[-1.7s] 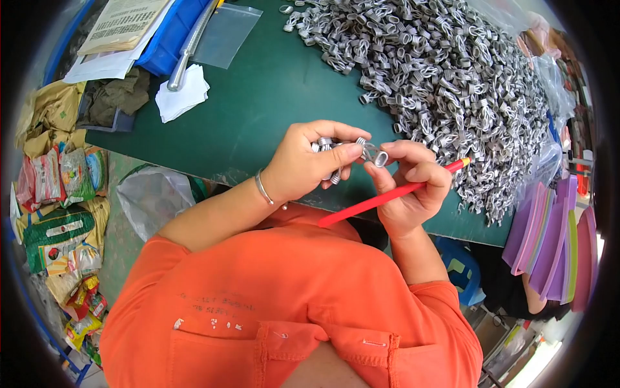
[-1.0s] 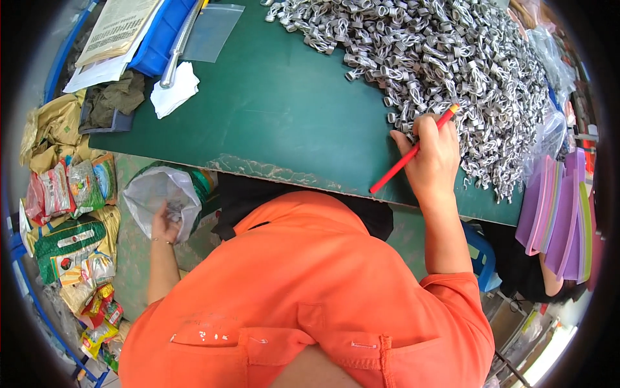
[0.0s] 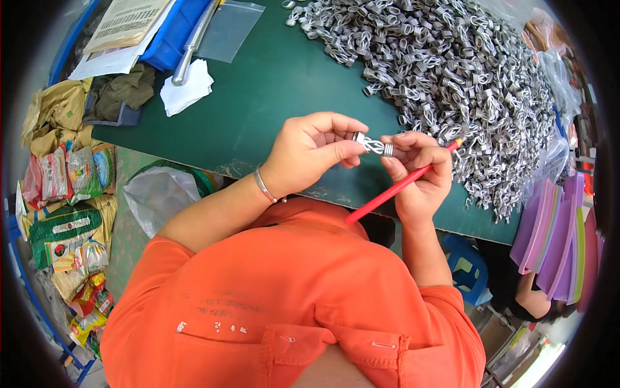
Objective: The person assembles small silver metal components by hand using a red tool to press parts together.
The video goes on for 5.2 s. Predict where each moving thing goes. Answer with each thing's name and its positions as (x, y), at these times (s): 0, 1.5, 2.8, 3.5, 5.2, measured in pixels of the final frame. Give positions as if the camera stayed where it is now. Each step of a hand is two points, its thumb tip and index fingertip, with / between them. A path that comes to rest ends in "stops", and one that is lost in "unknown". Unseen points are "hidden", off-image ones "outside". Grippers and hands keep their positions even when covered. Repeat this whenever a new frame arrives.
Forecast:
red pencil: (404, 182) (421, 137) (386, 197) (402, 157) (388, 182)
silver metal part: (373, 145) (326, 114) hidden hidden hidden
bunch of silver metal parts: hidden hidden (335, 156) (337, 138) (338, 145)
left hand: (356, 142)/(365, 129) (346, 116)/(348, 108) (350, 120)/(371, 127) (364, 142)/(362, 136) (347, 118)/(360, 117)
right hand: (385, 159)/(413, 161) (410, 114)/(427, 120) (354, 171)/(391, 177) (388, 118)/(409, 128) (358, 152)/(390, 156)

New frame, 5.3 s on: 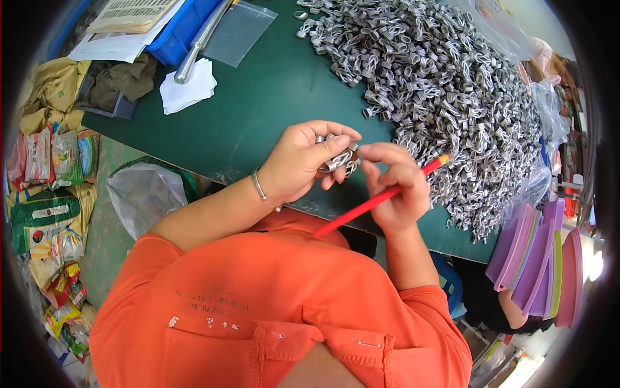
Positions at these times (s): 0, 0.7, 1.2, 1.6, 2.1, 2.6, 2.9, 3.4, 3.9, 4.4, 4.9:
red pencil: (382, 198) (379, 186) (379, 191) (380, 196) (386, 185) (391, 191) (393, 189) (383, 198) (390, 123) (395, 182) (393, 186)
bunch of silver metal parts: (336, 160) (331, 156) (327, 155) (333, 164) (324, 146) (329, 155) (334, 162) (334, 160) (312, 143) (325, 146) (329, 158)
silver metal part: hidden hidden hidden hidden (362, 155) (363, 155) (368, 163) (345, 152) hidden hidden hidden
silver metal part: hidden hidden hidden hidden hidden hidden hidden hidden hidden (363, 146) (372, 155)
left hand: (345, 136)/(357, 138) (351, 142)/(360, 147) (350, 147)/(352, 146) (344, 134)/(350, 136) (355, 156)/(353, 140) (353, 163)/(360, 151) (358, 176)/(368, 158) (350, 143)/(356, 136) (340, 134)/(336, 123) (353, 152)/(355, 142) (357, 168)/(361, 151)
right hand: (357, 169)/(386, 176) (360, 158)/(386, 172) (361, 162)/(386, 176) (363, 162)/(387, 175) (364, 166)/(390, 171) (372, 163)/(381, 158) (375, 168)/(400, 158) (363, 162)/(389, 161) (391, 109)/(395, 110) (379, 156)/(396, 154) (378, 164)/(406, 165)

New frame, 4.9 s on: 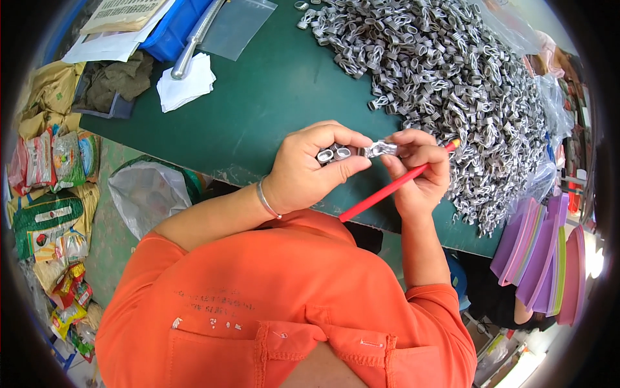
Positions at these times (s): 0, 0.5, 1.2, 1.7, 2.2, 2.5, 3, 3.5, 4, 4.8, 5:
red pencil: (400, 181) (418, 179) (466, 104) (429, 99) (418, 106) (385, 110) (381, 145) (401, 166) (437, 172) (477, 130) (476, 117)
bunch of silver metal parts: (333, 153) (333, 155) (327, 153) (329, 145) (326, 140) (326, 140) (317, 132) (328, 136) (332, 129) (342, 121) (347, 120)
silver metal part: (379, 149) (399, 146) hidden hidden hidden hidden hidden hidden hidden hidden hidden
silver metal part: hidden hidden hidden hidden hidden hidden (355, 123) (377, 135) (394, 131) hidden hidden
left hand: (363, 163)/(367, 146) (360, 162)/(362, 150) (356, 158)/(352, 154) (357, 151)/(356, 140) (354, 142)/(352, 133) (354, 139)/(350, 134) (345, 130)/(346, 110) (363, 150)/(370, 128) (365, 138)/(368, 125) (370, 132)/(368, 126) (374, 132)/(372, 126)
right hand: (384, 159)/(414, 160) (399, 146)/(427, 157) (468, 86)/(474, 81) (428, 90)/(430, 88) (422, 97)/(419, 94) (380, 104)/(387, 99) (371, 123)/(383, 118) (380, 146)/(412, 133) (412, 137)/(452, 148) (478, 120)/(481, 115) (481, 112)/(483, 107)

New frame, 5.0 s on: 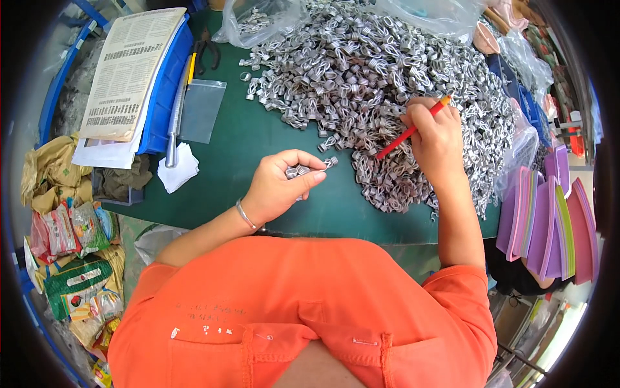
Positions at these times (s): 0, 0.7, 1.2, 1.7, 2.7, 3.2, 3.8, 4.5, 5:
red pencil: (413, 129) (358, 192) (360, 195) (441, 74) (353, 193) (344, 197) (342, 203) (333, 190) (336, 197)
bunch of silver metal parts: (297, 172) (292, 167) (290, 168) (291, 169) (284, 180) (284, 188) (245, 212) hidden hidden
silver metal part: hidden (326, 163) (334, 162) (429, 34) hidden hidden hidden hidden hidden
silver metal part: (329, 163) (329, 163) (329, 163) (329, 163) (319, 173) (315, 182) hidden hidden hidden
left hand: (321, 175)/(320, 169) (321, 172)/(321, 157) (316, 172)/(320, 156) (316, 172)/(318, 161) (308, 182)/(310, 176) (309, 193)/(308, 178) (237, 197)/(252, 187) (200, 257)/(197, 258) (294, 186)/(293, 171)
right hand: (418, 121)/(416, 118) (343, 163)/(348, 158) (341, 174)/(375, 157) (434, 39)/(451, 47) (330, 177)/(351, 177) (324, 179)/(341, 171) (321, 177)/(341, 178) (311, 176)/(328, 165) (316, 179)/(336, 173)

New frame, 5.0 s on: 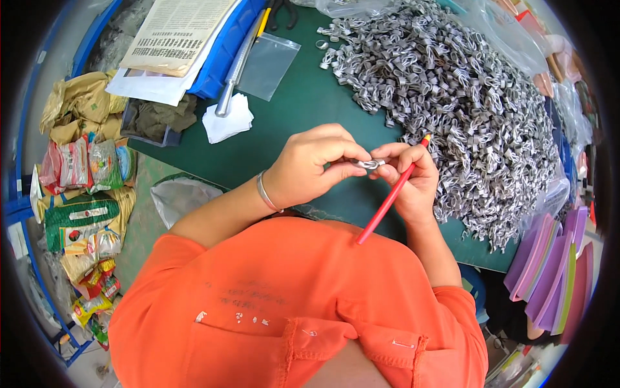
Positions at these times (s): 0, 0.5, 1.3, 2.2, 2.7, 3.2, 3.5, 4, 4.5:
red pencil: (395, 191) (405, 191) (427, 111) (411, 186) (420, 169) (400, 167) (399, 184) (404, 191) (411, 172)
silver metal part: (368, 164) (379, 154) (344, 132) (350, 142) hidden hidden hidden hidden hidden
bunch of silver metal parts: hidden hidden hidden hidden (327, 161) (338, 149) (343, 156) (343, 159) (332, 162)
left hand: (360, 168)/(364, 153) (362, 152)/(368, 143) (360, 134)/(357, 134) (367, 150)/(374, 140) (347, 133)/(353, 138) (361, 157)/(360, 146) (366, 168)/(366, 158) (367, 171)/(374, 155) (350, 141)/(357, 148)
right hand: (381, 167)/(402, 167) (386, 167)/(422, 167) (425, 88)/(440, 100) (396, 160)/(424, 165) (412, 147)/(423, 154) (391, 155)/(404, 156) (388, 161)/(405, 165) (384, 177)/(413, 175) (401, 156)/(415, 161)

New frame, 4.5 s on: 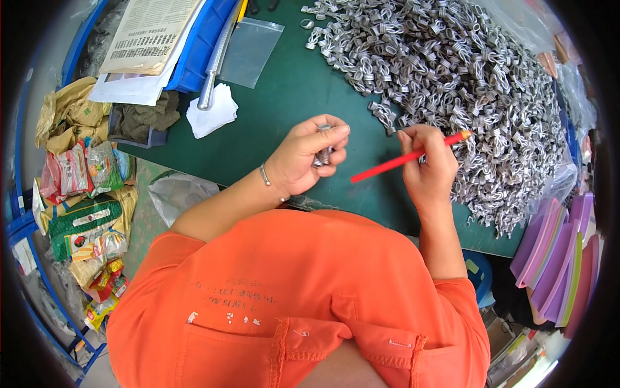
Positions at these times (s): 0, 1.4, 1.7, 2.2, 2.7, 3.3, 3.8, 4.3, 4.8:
red pencil: (411, 156) (402, 195) (397, 140) (405, 170) (410, 181) (400, 107) (409, 108) (397, 170) (404, 179)
bunch of silver metal parts: (323, 149) (337, 145) (322, 142) (329, 132) (333, 149) (168, 203) hidden hidden hidden
silver metal part: hidden (383, 110) (383, 110) (371, 133) (382, 148) hidden hidden hidden hidden
silver metal part: hidden hidden hidden hidden hidden hidden hidden (357, 134) (371, 141)
left hand: (341, 125)/(349, 132) (357, 147)/(368, 140) (345, 130)/(345, 130) (355, 138)/(359, 128) (362, 159)/(369, 141) (170, 197)/(177, 191) (213, 200)/(214, 200) (341, 143)/(346, 127) (348, 144)/(354, 127)
right hand: (399, 139)/(415, 145) (377, 166)/(415, 173) (397, 127)/(405, 123) (386, 142)/(406, 148) (389, 160)/(421, 152) (398, 95)/(401, 93) (401, 91)/(412, 94) (373, 145)/(397, 144) (377, 156)/(418, 152)

